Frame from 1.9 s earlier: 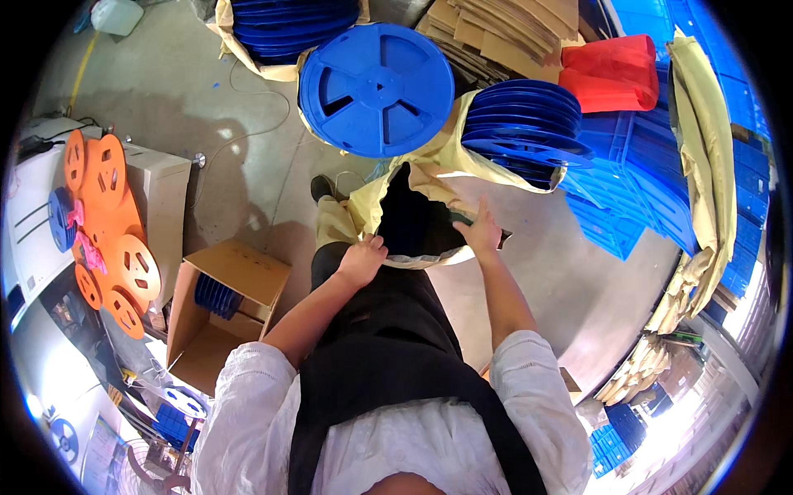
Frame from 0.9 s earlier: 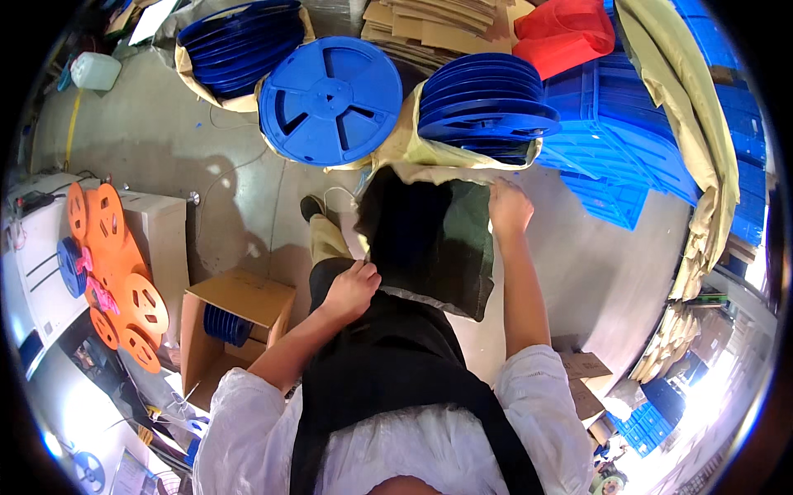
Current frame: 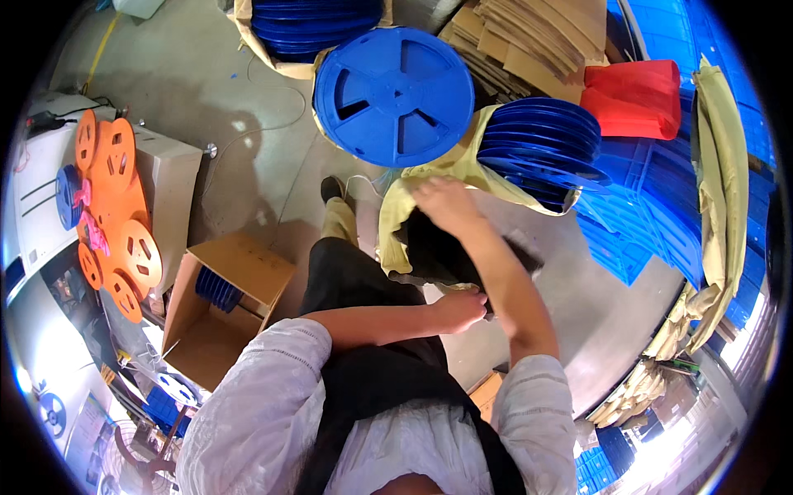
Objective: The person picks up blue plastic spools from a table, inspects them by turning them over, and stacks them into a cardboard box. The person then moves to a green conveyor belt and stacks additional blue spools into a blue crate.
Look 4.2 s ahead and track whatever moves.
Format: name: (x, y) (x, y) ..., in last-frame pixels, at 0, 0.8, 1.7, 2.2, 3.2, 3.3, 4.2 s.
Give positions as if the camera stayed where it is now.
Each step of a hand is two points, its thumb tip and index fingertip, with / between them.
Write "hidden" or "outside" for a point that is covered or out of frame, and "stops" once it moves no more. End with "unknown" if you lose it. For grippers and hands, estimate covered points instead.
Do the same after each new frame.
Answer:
yellow woven sack with dark lining: (436, 241) (451, 255) (445, 254) (469, 259) (484, 257) (479, 265) hidden
left hand: (477, 316)/(477, 311) (512, 276)/(511, 275) (488, 285)/(487, 282) (414, 251)/(417, 232) (440, 262)/(428, 234) (420, 270)/(406, 245) (253, 261)/(252, 259)
right hand: (428, 200)/(424, 195) (389, 299)/(391, 295) (463, 269)/(460, 259) (506, 283)/(511, 274) (529, 286)/(537, 286) (525, 284)/(547, 286) (321, 137)/(334, 137)

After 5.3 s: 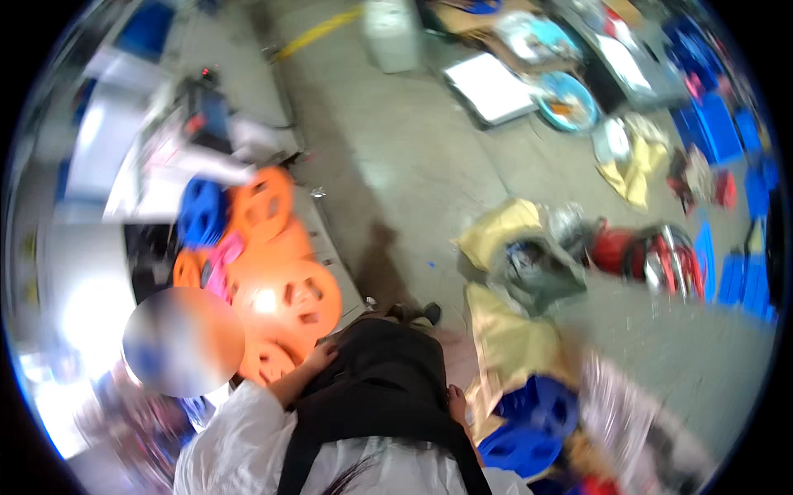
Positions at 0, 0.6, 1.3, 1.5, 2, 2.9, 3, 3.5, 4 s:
blue plastic spool: (201, 213) (201, 213) (214, 216) (191, 246) (206, 297) (226, 293) (228, 297) (222, 317) (225, 319)
left hand: (338, 353)/(336, 346) (351, 346)/(352, 346) (423, 338)/(428, 339) (396, 336)/(400, 337) (257, 358)/(257, 337) (231, 350)/(216, 365) (222, 326)/(203, 342) (252, 321)/(226, 318) (257, 325)/(234, 323)
right hand: (450, 385)/(447, 383) (366, 230)/(372, 223) (246, 225)/(238, 223) (201, 226)/(205, 222) (205, 222)/(208, 230) (206, 234)/(208, 241) (209, 238)/(210, 245) (231, 235)/(231, 246) (234, 236)/(236, 245)

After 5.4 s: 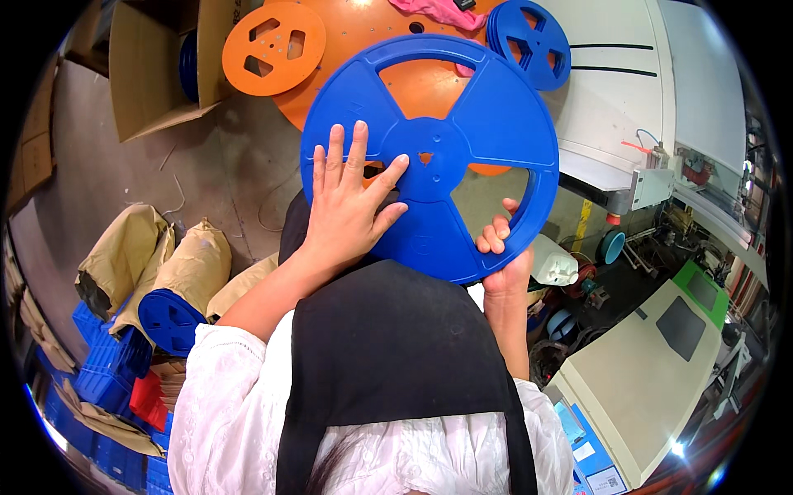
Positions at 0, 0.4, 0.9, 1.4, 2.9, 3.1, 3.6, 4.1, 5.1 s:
blue plastic spool: (428, 160) (428, 162) (426, 161) (430, 164) (436, 168) (434, 167) (441, 167) (457, 119) (403, 134)
left hand: (397, 203)/(406, 162) (396, 216)/(405, 179) (396, 204)/(402, 165) (446, 210)/(437, 143) (332, 113)/(338, 114) (327, 123)/(333, 122) (300, 103)/(333, 115) (354, 119)/(344, 99) (366, 149)/(433, 162)
right hand: (524, 213)/(506, 199) (521, 213)/(504, 200) (522, 213)/(505, 201) (521, 216)/(510, 203) (527, 225)/(515, 210) (537, 222)/(512, 210) (526, 220)/(518, 206) (551, 194)/(524, 173) (505, 202)/(533, 170)

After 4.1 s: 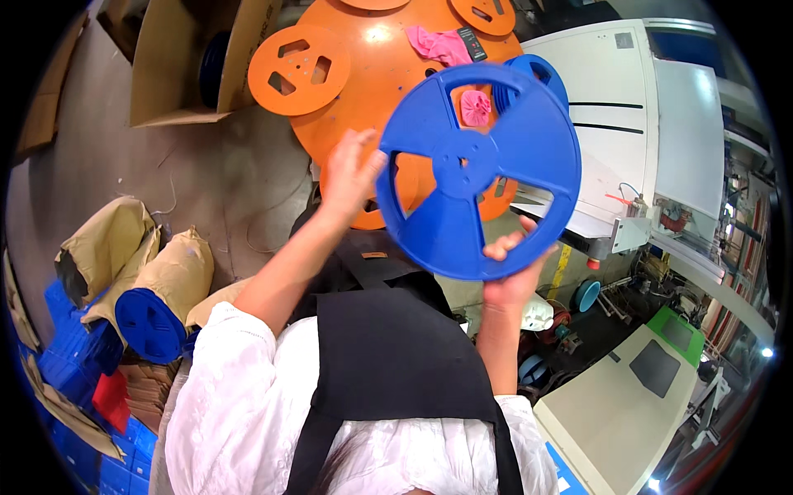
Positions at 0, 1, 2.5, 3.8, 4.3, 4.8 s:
blue plastic spool: (471, 166) (425, 172) (344, 175) (265, 193) (167, 120) (181, 56)
left hand: (381, 151)/(371, 131) (394, 180)/(446, 201) (328, 174)/(385, 186) (248, 233)/(247, 196) (144, 158)/(142, 113) (158, 97)/(164, 50)
right hand: (545, 237)/(523, 218) (506, 242)/(531, 217) (367, 292)/(383, 237) (384, 230)/(357, 225) (259, 145)/(235, 143) (269, 66)/(251, 65)

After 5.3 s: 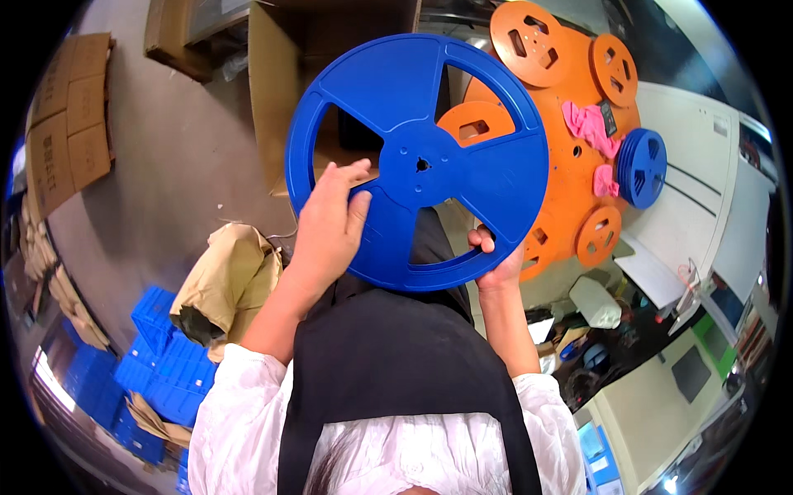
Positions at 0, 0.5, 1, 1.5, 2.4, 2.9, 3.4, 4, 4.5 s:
blue plastic spool: (420, 165) (404, 154) (394, 163) (412, 178) (396, 167) (369, 154) (292, 134) (291, 136) (295, 130)
left hand: (366, 195)/(365, 169) (255, 171)/(260, 156) (287, 199)/(294, 187) (297, 195)/(319, 176) (293, 182)/(303, 155) (364, 199)/(353, 137) (269, 148)/(316, 143) (267, 148)/(315, 147) (274, 146)/(321, 138)
right hand: (519, 214)/(501, 208) (503, 218)/(475, 210) (508, 243)/(478, 228) (524, 269)/(491, 246) (523, 245)/(486, 225) (489, 232)/(445, 202) (501, 254)/(471, 215) (484, 246)/(457, 216) (483, 245)/(456, 216)

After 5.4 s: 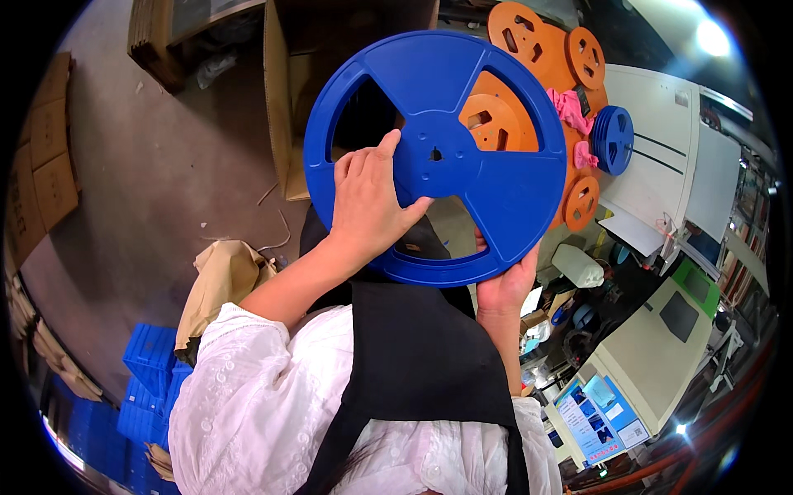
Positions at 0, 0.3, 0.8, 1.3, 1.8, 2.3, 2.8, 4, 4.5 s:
blue plastic spool: (435, 156) (436, 159) (456, 184) (510, 237) (544, 271) (550, 322) (585, 302) (590, 318) (551, 355)
left hand: (421, 199)/(397, 132) (419, 203)/(421, 151) (428, 212)/(418, 174) (454, 213)/(476, 193) (533, 259)/(554, 242) (543, 319)/(559, 312) (580, 298)/(586, 289) (596, 320)/(592, 315) (553, 353)/(551, 349)
right hand: (539, 232)/(512, 210) (535, 236)/(512, 215) (538, 262)/(519, 245) (527, 295)/(522, 284) (530, 311)/(532, 300) (530, 347)/(532, 339) (572, 326)/(573, 320) (579, 331)/(576, 328) (523, 363)/(522, 360)

